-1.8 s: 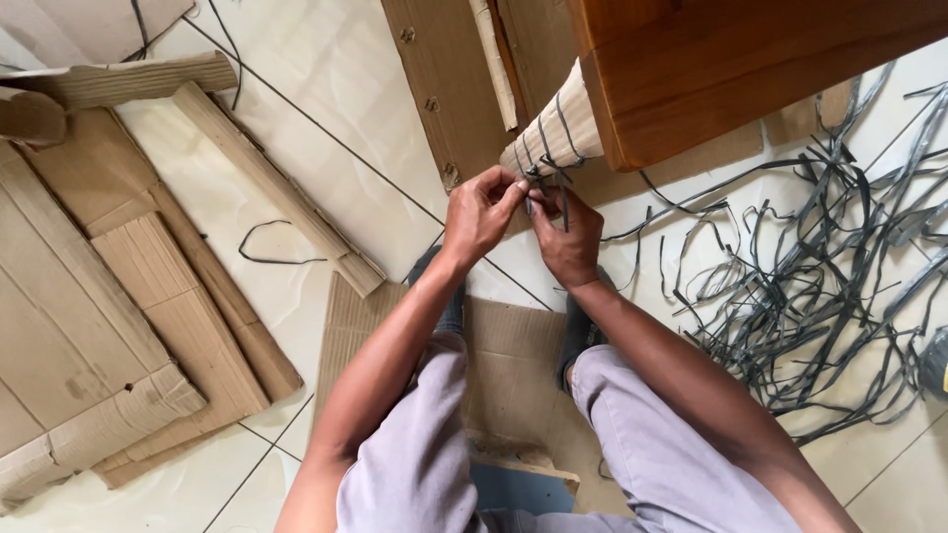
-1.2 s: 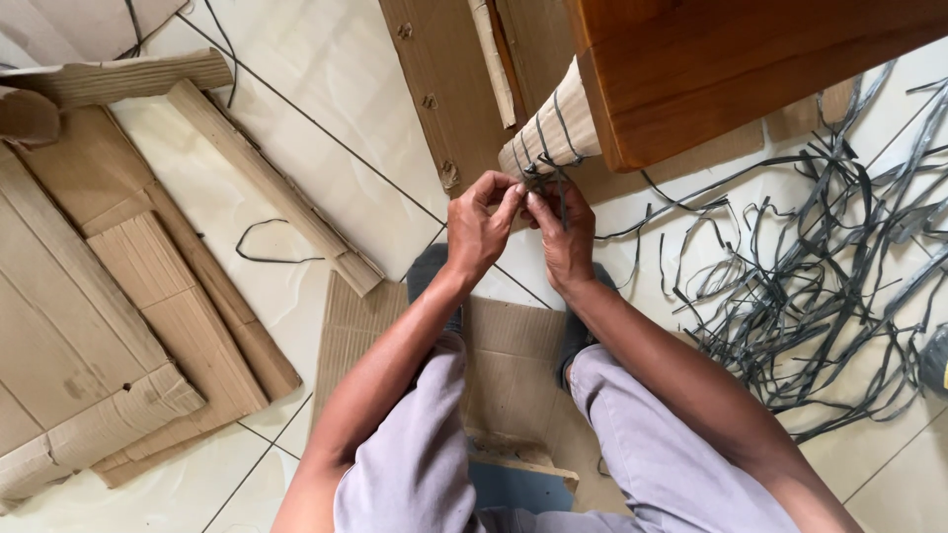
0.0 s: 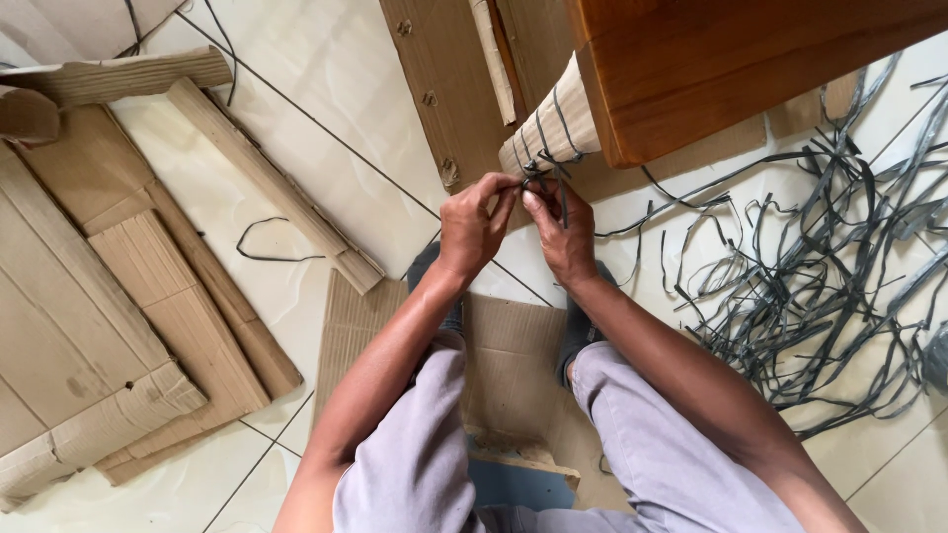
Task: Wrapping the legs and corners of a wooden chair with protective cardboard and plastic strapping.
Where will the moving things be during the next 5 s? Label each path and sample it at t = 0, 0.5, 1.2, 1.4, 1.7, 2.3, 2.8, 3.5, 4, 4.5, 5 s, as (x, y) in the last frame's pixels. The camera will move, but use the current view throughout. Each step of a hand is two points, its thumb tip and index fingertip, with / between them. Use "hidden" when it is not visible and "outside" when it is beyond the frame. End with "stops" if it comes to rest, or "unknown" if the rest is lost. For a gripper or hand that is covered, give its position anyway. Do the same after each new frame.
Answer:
black plastic strap: (529, 181) (533, 175) (535, 180) (536, 178) (535, 173) (536, 172) (553, 166) (576, 158) stops
black plastic strap: hidden hidden hidden hidden hidden hidden hidden (727, 260) (746, 271) (790, 217) (707, 180)
left hand: (515, 189)/(519, 184) (519, 174)/(522, 171) (534, 191)/(532, 194) (533, 190)/(532, 191) (533, 189)/(532, 187) (505, 163)/(511, 162) (554, 262)/(552, 259) (564, 274)/(562, 269) (568, 269)/(565, 263) (575, 263)/(572, 259) (568, 231)/(571, 227)
right hand: (525, 195)/(527, 188) (535, 206)/(539, 209) (533, 218)/(528, 221) (532, 219)/(526, 224) (530, 225)/(525, 229) (533, 236)/(534, 236) (620, 240)/(619, 225) (703, 258)/(702, 250) (749, 272)/(755, 273) (800, 214)/(780, 219) (712, 177)/(696, 186)

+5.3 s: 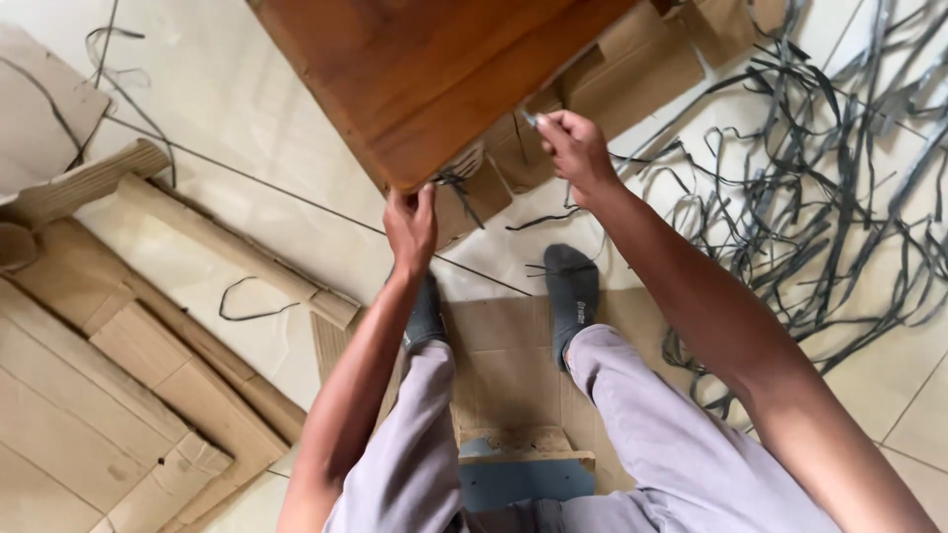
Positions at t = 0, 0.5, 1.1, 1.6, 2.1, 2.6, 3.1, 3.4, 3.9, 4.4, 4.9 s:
black plastic strap: (536, 123) (434, 129) (433, 130) (428, 140) (450, 188) (464, 214) (460, 217) (466, 222) (465, 220) (463, 216) (456, 205)
left hand: (430, 188)/(428, 181) (427, 142)/(438, 132) (434, 131)/(447, 127) (417, 151)/(423, 139) (445, 202)/(443, 198) (459, 211)/(458, 207) (464, 215)/(464, 213) (468, 221)/(470, 218) (467, 229)/(468, 219) (462, 233)/(464, 221) (446, 196)/(460, 199)
right hand: (541, 121)/(536, 126) (487, 130)/(491, 146) (480, 114)/(485, 129) (487, 124)/(492, 138) (490, 172)/(495, 182) (472, 226)/(470, 223) (471, 241)/(469, 239) (470, 241)/(467, 237) (461, 210)/(468, 209) (469, 216)/(461, 208) (463, 214)/(460, 209)

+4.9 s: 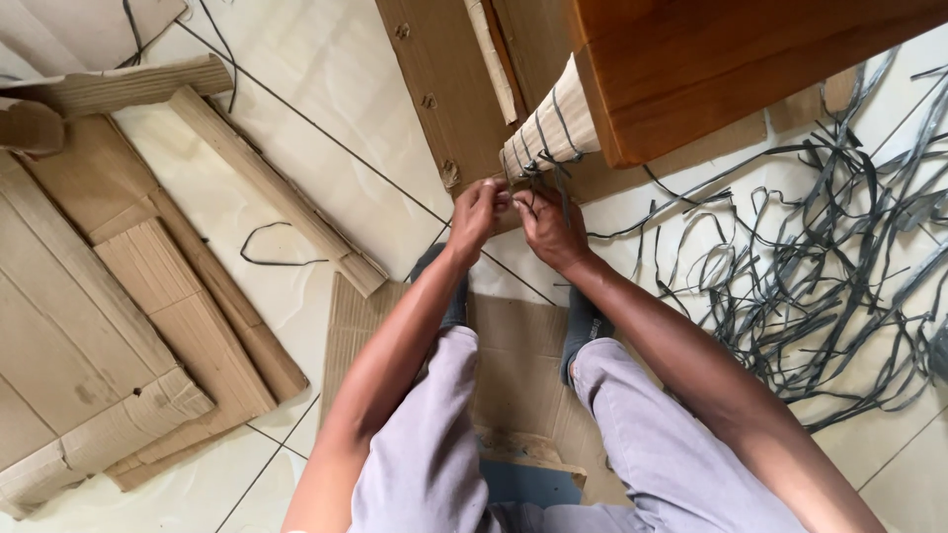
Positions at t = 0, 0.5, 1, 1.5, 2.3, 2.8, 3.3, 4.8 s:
black plastic strap: (508, 194) (505, 192) (507, 190) (513, 175) (513, 175) (506, 172) (515, 206) (511, 183)
left hand: (498, 182)/(509, 189) (493, 171)/(509, 187) (505, 207)/(508, 195) (488, 176)/(482, 179) (484, 188)/(478, 192) (477, 173)/(474, 172) (514, 207)/(515, 208) (499, 179)/(501, 183)
right hand: (513, 204)/(510, 199) (512, 195)/(511, 207) (516, 198)/(517, 204) (537, 187)/(538, 186) (534, 193)/(535, 188) (535, 194)/(533, 189) (518, 229)/(516, 229) (517, 188)/(511, 184)

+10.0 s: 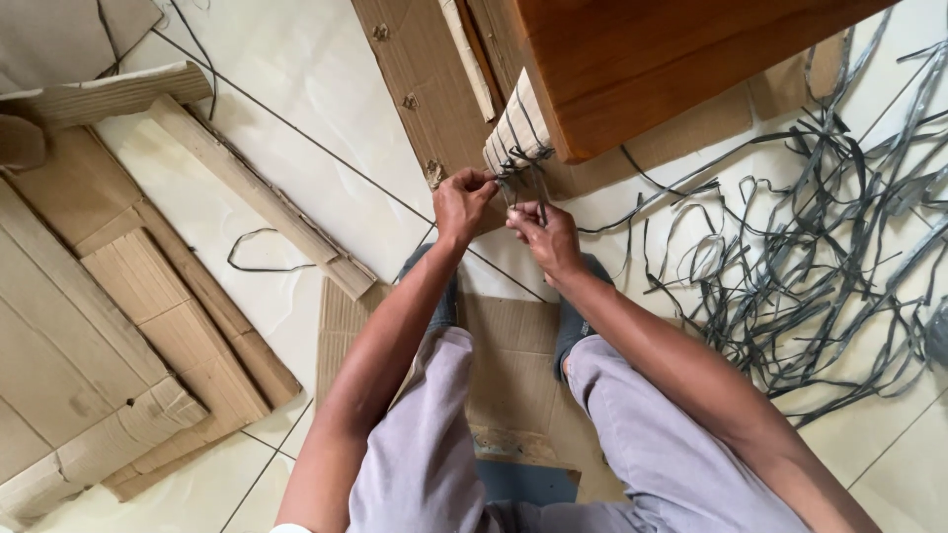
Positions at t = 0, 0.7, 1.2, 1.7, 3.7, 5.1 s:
brown wooden chair: (662, 59) (662, 59) (662, 59) (662, 59) (669, 31) outside
black plastic strap: (504, 181) (501, 185) (503, 182) (511, 173) (531, 183) (683, 310)
narrow folded cardboard strip: (468, 59) (468, 59) (468, 59) (468, 59) (468, 59) (524, 139)
flat cardboard sheet with punched holes: (427, 89) (427, 89) (427, 89) (427, 89) (427, 89) (485, 166)
left hand: (495, 189)/(493, 180) (495, 189)/(498, 193) (504, 186)/(507, 187) (505, 180)/(511, 182) outside outside
right hand: (509, 216)/(511, 209) (507, 219)/(506, 214) (505, 223)/(502, 222) (528, 198)/(524, 204) (745, 74)/outside outside

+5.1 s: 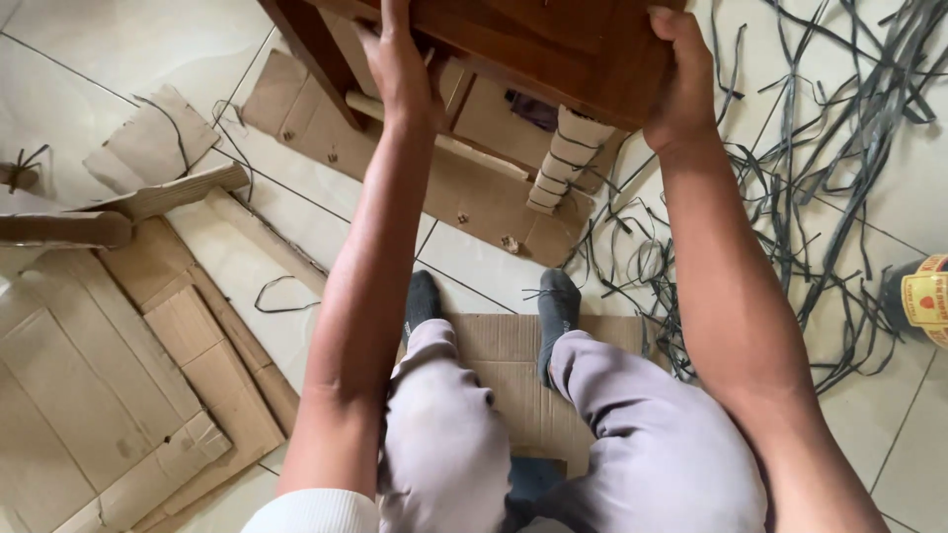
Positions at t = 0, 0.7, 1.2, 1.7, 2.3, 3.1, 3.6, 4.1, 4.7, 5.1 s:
brown wooden chair: (511, 52) (437, 51) (439, 54) (430, 77) (422, 82) (464, 128) (473, 133) (468, 130) (451, 130) (442, 134)
black plastic strap: (542, 203) (566, 199) (570, 196) (569, 200) (571, 200) hidden hidden hidden hidden hidden
narrow folded cardboard strip: (452, 144) (453, 174) (455, 177) (444, 199) (445, 203) (442, 217) (463, 218) (468, 218) (469, 220) (466, 228)
flat cardboard sheet with punched holes: (444, 178) (408, 208) (399, 219) stops
left hand: outside (435, 83)/(409, 81) (489, 195)/(490, 154) (482, 184)/(486, 171) (497, 214)/(472, 201) (502, 223)/(496, 196) (442, 220)/(432, 208) (439, 217)/(432, 215) stops
right hand: (670, 24)/(635, 1) (676, 0)/outside (690, 2)/(662, 13) (692, 19)/(667, 16) (703, 20)/(653, 12) (526, 227)/(529, 216) (515, 230)/(526, 219) (495, 228)/(524, 212) (514, 232)/(532, 215) (517, 232)/(534, 220)

